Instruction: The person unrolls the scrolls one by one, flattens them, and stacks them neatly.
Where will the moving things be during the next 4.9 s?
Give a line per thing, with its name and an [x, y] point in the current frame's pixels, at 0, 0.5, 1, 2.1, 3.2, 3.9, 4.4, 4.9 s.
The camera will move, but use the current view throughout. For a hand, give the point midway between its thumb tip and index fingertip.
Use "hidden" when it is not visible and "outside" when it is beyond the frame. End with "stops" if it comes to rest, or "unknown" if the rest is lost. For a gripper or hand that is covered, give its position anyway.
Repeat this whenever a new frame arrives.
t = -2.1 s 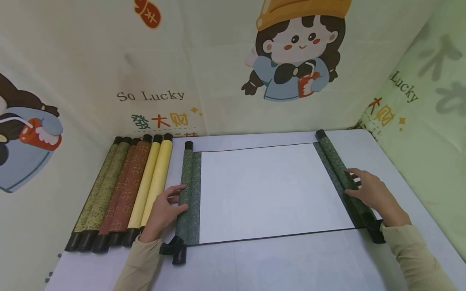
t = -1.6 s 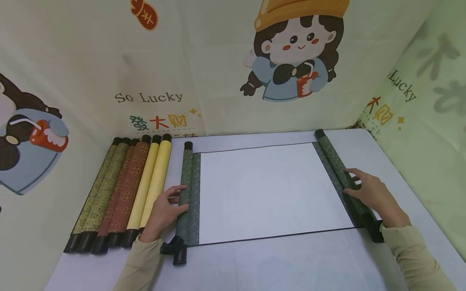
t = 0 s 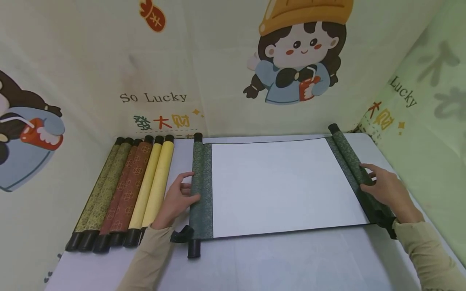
dark green patterned scroll: [279, 186] [289, 183] [298, 178] [312, 177] stops
left hand: [194, 185] [207, 180] [221, 176] [240, 173] [244, 175] [238, 172] [229, 171] [222, 174]
right hand: [365, 177] [373, 176] [383, 172] [396, 173] [401, 173] [397, 170] [379, 165] [351, 159]

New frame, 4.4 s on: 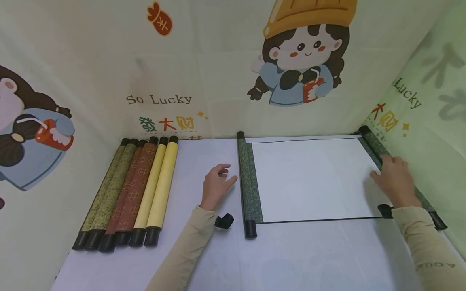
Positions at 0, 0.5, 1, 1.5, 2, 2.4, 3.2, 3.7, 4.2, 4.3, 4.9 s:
left hand: [233, 172] [227, 174] [218, 176] [207, 179] [196, 179] [185, 179] [165, 179] [158, 175] [153, 176] [152, 177] [153, 181]
right hand: [383, 166] [355, 160] [325, 160] [299, 162] [278, 162] [259, 162] [225, 167] [195, 176] [176, 186] [174, 187] [160, 193]

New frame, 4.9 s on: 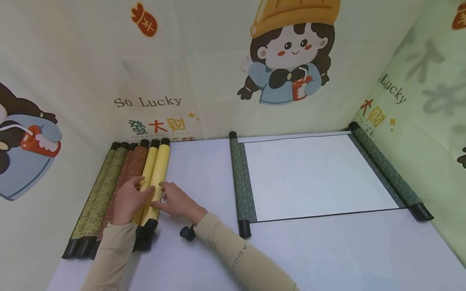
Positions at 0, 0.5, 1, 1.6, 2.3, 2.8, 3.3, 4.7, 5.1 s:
yellow scroll: [150, 188] [150, 188] [151, 188] [152, 188] [157, 186] [160, 185] [163, 183] [187, 180] [195, 179]
left hand: [144, 184] [144, 185] [144, 187] [147, 187] [151, 186] [152, 184] [156, 181] [179, 178] [189, 178]
right hand: [152, 196] [151, 198] [151, 197] [150, 196] [152, 198] [157, 198] [163, 199] [189, 193] [198, 190]

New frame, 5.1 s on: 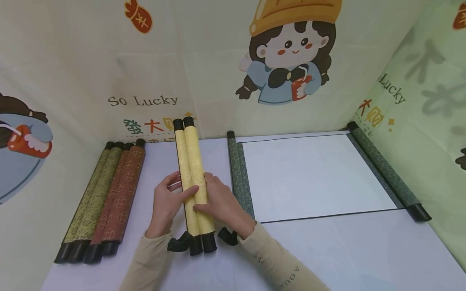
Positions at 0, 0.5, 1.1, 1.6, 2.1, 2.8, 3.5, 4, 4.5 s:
yellow scroll: [193, 180] [206, 179] [220, 181] [221, 182] [223, 183] [224, 185] [224, 187] [226, 189] [227, 189]
left hand: [186, 180] [199, 179] [213, 181] [215, 182] [214, 183] [212, 185] [210, 189] [208, 192] [203, 193]
right hand: [196, 192] [210, 191] [224, 193] [225, 193] [231, 192] [239, 192] [239, 192] [239, 194] [246, 191]

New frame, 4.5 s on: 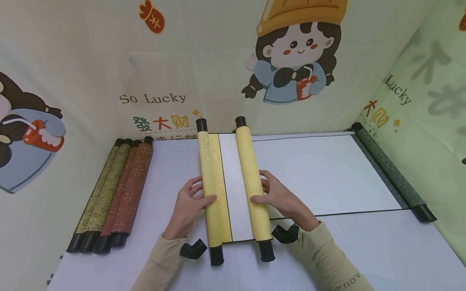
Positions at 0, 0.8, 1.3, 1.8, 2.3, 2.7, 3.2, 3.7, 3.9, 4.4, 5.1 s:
left hand: [209, 188] [207, 188] [203, 188] [200, 188] [196, 190] [194, 190] [190, 191] [189, 189] [187, 190] [185, 191] [182, 191]
right hand: [251, 187] [257, 184] [262, 178] [265, 175] [266, 173] [268, 172] [273, 171] [277, 169] [277, 169] [282, 169] [285, 166]

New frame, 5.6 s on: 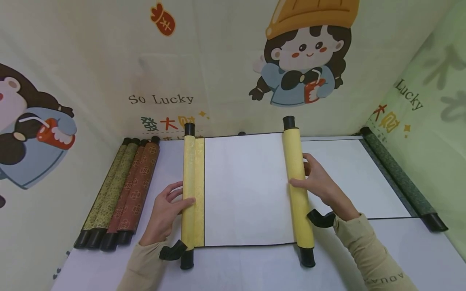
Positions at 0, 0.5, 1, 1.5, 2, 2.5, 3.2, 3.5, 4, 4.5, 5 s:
yellow scroll: [243, 189] [243, 188] [244, 189] [245, 189] [246, 189] [247, 190] [247, 190] [247, 191] [249, 190] [251, 192] [252, 192]
left hand: [187, 192] [185, 192] [180, 193] [179, 194] [179, 194] [177, 194] stops
right hand: [293, 168] [295, 167] [298, 165] [303, 163] [306, 164] [308, 165] [313, 164] [315, 165] [317, 164] [321, 165] [323, 165]

